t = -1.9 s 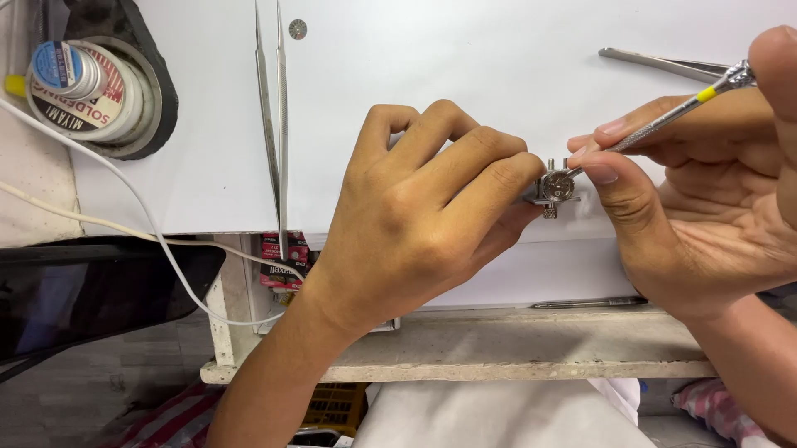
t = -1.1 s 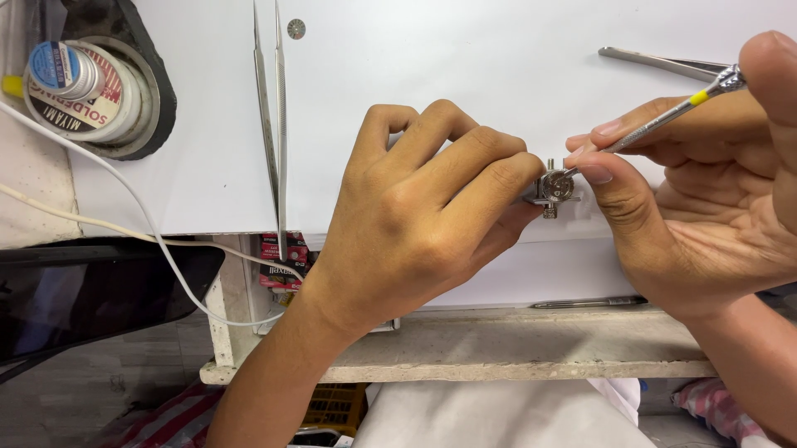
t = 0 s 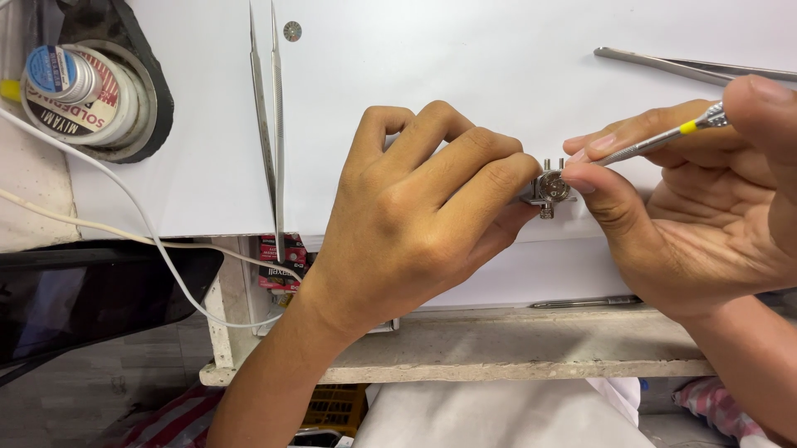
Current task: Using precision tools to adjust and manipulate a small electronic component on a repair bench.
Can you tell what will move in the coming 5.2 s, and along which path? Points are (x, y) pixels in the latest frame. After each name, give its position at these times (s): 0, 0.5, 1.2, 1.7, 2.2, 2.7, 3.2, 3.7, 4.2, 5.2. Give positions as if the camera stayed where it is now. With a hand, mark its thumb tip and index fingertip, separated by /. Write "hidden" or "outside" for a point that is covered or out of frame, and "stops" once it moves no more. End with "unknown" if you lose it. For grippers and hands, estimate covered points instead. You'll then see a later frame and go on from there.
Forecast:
precision screwdriver with yellow band: (648, 144) (638, 155) (635, 164) (645, 157) (646, 156) (640, 166) (645, 164) (642, 170) (622, 189) (626, 189)
right hand: (567, 157)/(735, 89) (563, 169)/(729, 117) (554, 177)/(732, 130) (559, 171)/(739, 115) (559, 172)/(740, 112) (554, 177)/(743, 135) (556, 177)/(743, 135) (552, 181)/(746, 145) (544, 190)/(715, 181) (588, 181)/(721, 177)

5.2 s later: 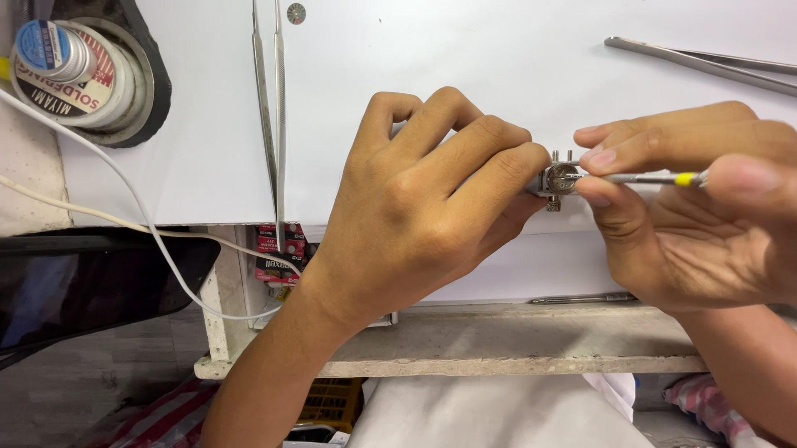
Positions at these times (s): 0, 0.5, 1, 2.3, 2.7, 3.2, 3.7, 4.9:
precision screwdriver with yellow band: (640, 178) (652, 153) (650, 157) (639, 172) (649, 163) (646, 164) (648, 164) (629, 172)
right hand: (597, 172)/(746, 163) (608, 160)/(767, 113) (606, 163)/(757, 127) (599, 170)/(734, 154) (606, 169)/(760, 131) (603, 167)/(747, 140) (608, 169)/(759, 136) (583, 174)/(716, 155)

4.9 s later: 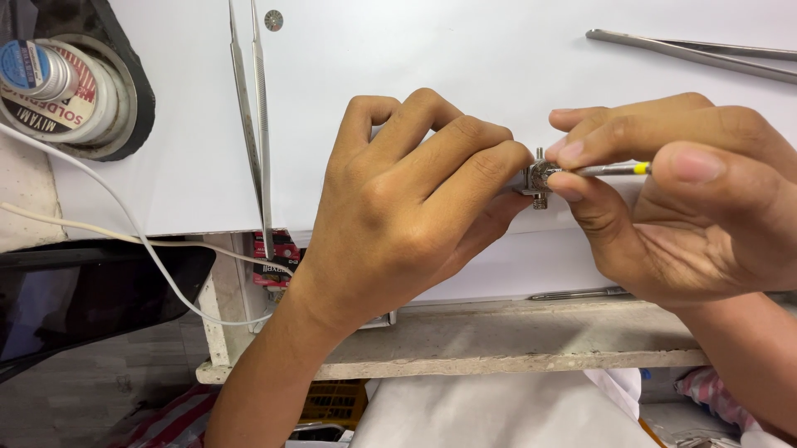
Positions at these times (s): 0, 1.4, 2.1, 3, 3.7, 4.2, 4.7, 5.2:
precision screwdriver with yellow band: (605, 171) (600, 171) (602, 177) (609, 183) (768, 118) outside stops
steel tweezers: (701, 55) (701, 55) (701, 55) (701, 55) (701, 55) (701, 55) (613, 69) (482, 91)
left hand: (531, 154)/(506, 167) (531, 156)/(508, 165) (531, 156)/(506, 165) (529, 158)/(507, 167) (534, 168)/(512, 168) (532, 180)/(515, 175) (359, 133)/(382, 96) (206, 92)/(223, 14)
right hand: (565, 172)/(684, 153) (563, 176)/(673, 154) (579, 172)/(673, 166) (584, 176)/(675, 176) (749, 105)/(662, 141) (736, 63)/outside unknown

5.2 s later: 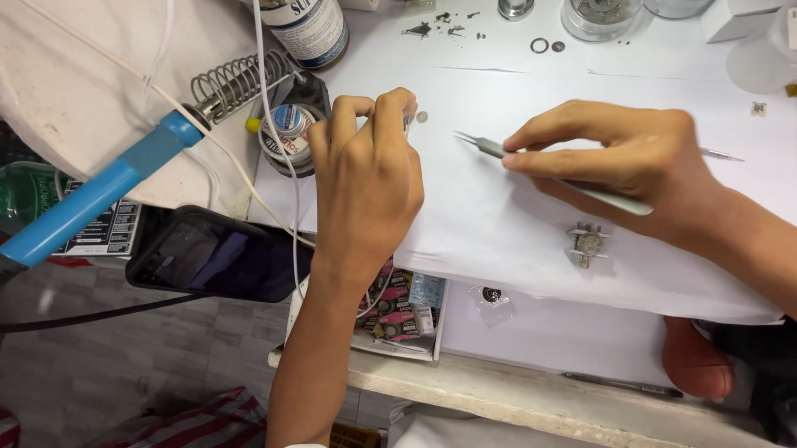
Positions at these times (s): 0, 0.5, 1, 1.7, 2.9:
steel tweezers: (554, 174) (502, 165) (512, 168) (684, 323) (663, 325)
small round metal disc: (422, 117) (422, 117) (422, 115) (601, 234) (585, 245)
left hand: (382, 146)/(412, 109) (382, 142)/(410, 97) (381, 121)/(406, 81) (564, 249)/(583, 203) (569, 238)/(580, 206)
right hand: (533, 172)/(508, 167) (494, 160)/(470, 157) (500, 164)/(480, 158) (706, 382)/(670, 320) (700, 366)/(652, 330)

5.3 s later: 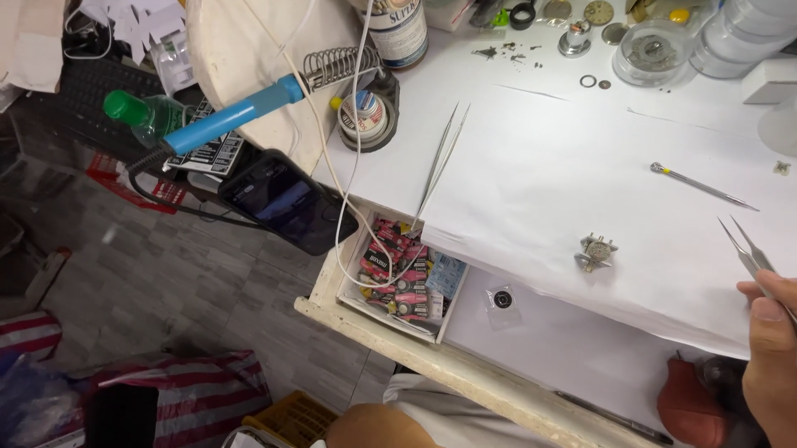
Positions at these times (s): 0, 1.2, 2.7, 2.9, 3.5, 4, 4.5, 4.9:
steel tweezers: (766, 276) (780, 307) hidden (781, 317) (773, 369) (698, 371) (680, 369) (655, 364)
metal holder with watch movement: (594, 253) (594, 253) (594, 253) (594, 253) (594, 253) (594, 265) stops
small round metal disc: (599, 251) (599, 251) (599, 251) (599, 251) (599, 251) (596, 267) stops
left hand: (404, 409)/(393, 383) (311, 261)/(220, 242) (316, 249)/(217, 234) (305, 245)/(207, 237) (516, 306)/(519, 285) (592, 267)/(594, 242) stops

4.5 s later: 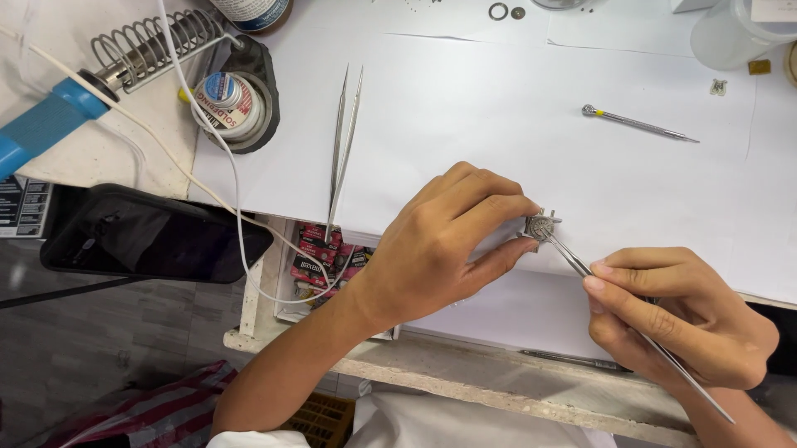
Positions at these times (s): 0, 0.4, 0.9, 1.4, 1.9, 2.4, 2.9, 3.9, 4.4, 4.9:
steel tweezers: (640, 329) (614, 326) (632, 330) (627, 327) (606, 330) (635, 333) (629, 333) (630, 333) (622, 330) (638, 332)
right hand: (614, 260)/(597, 275) (582, 285)/(598, 272) (609, 267)/(591, 279) (601, 266)/(590, 276) (580, 286)/(576, 277) (598, 285)/(602, 281) (595, 283)/(598, 278) (598, 290)/(598, 287) (595, 276)/(594, 281) (603, 291)/(622, 279)

